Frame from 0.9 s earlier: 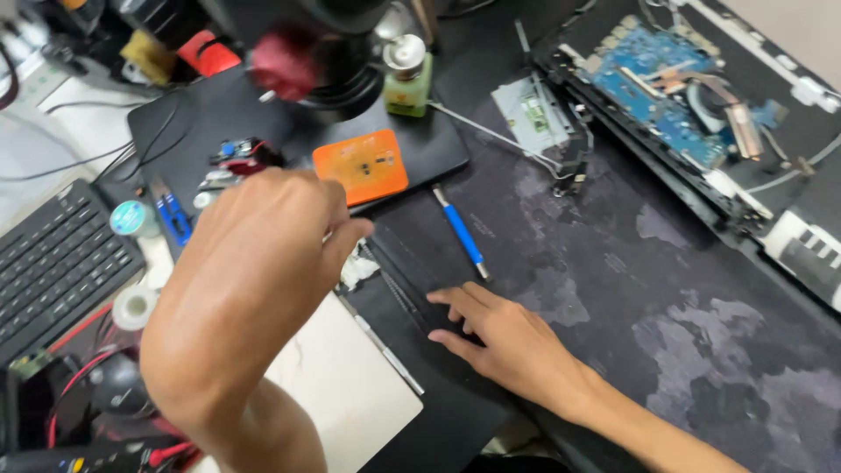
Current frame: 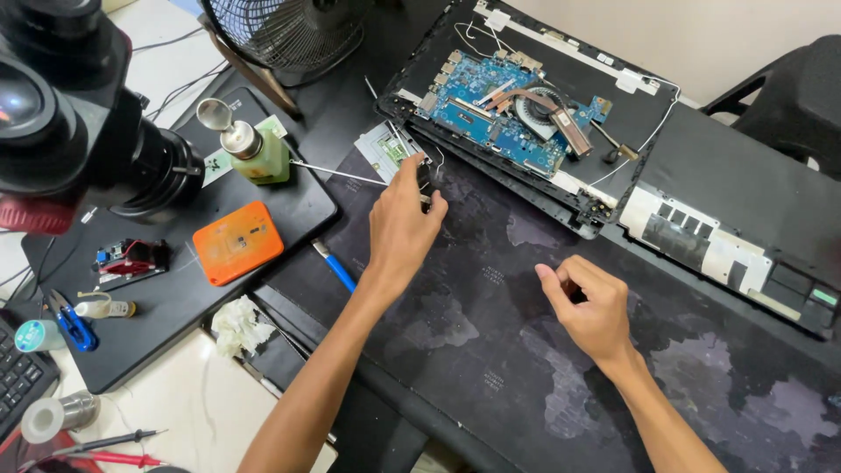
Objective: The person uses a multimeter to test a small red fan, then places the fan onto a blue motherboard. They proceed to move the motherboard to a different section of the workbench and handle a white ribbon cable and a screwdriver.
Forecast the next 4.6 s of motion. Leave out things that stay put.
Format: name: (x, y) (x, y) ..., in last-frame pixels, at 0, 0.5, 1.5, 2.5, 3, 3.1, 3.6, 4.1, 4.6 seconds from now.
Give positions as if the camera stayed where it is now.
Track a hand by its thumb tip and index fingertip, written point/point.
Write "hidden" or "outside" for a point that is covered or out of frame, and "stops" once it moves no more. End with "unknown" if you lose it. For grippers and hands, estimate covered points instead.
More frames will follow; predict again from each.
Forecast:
black laptop lid with blue motherboard: (532, 112) (532, 112) (532, 112) (532, 112) (532, 112) (532, 112) (532, 112) (549, 105) (557, 107)
black wire-cage desk fan: (289, 29) (289, 29) (289, 29) hidden hidden hidden (304, 3) stops
small black part with thin wire: (424, 176) (360, 140) stops
left hand: (437, 193)/(419, 158) (367, 147)/(368, 132) (435, 82)/(421, 59) unknown
right hand: (539, 271)/(562, 289) (534, 273)/(557, 291) (652, 215)/(655, 189) (628, 221)/(635, 198) (629, 219)/(632, 196) (629, 220)/(634, 197) (629, 218)/(634, 199) (629, 216)/(635, 192) (660, 239)/(668, 207)

